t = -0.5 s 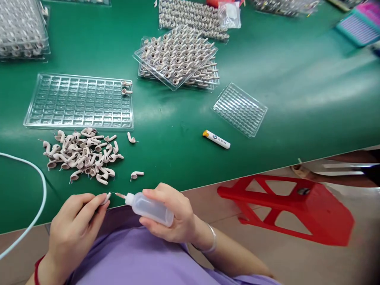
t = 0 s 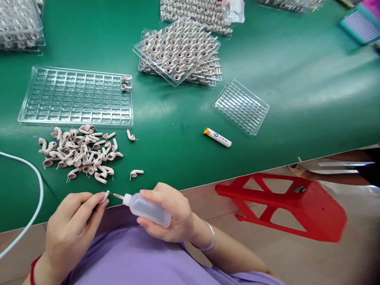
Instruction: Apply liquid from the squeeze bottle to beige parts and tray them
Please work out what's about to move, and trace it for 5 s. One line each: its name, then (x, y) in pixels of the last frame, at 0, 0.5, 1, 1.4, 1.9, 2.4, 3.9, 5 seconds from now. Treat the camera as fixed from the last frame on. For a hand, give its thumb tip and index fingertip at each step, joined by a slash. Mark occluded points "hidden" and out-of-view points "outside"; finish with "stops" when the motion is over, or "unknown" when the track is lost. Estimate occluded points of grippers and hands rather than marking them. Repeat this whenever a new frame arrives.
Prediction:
translucent squeeze bottle: (147, 209) (147, 209) (140, 225) (128, 231) (127, 231) (144, 225) (150, 135) (143, 201)
beige earbud shell: (105, 197) (105, 197) (111, 220) (114, 213) (114, 212) (118, 219) (122, 89) (124, 96)
left hand: (100, 202)/(104, 194) (102, 201)/(105, 194) (115, 224)/(117, 224) (118, 215)/(121, 216) (118, 213)/(121, 219) (121, 223)/(123, 223) (121, 85)/(119, 92) (92, 206)/(102, 195)
right hand: (141, 219)/(141, 194) (140, 219)/(140, 193) (136, 219)/(131, 203) (128, 214)/(123, 215) (128, 214)/(123, 215) (133, 214)/(133, 210) (138, 144)/(143, 133) (138, 216)/(143, 193)

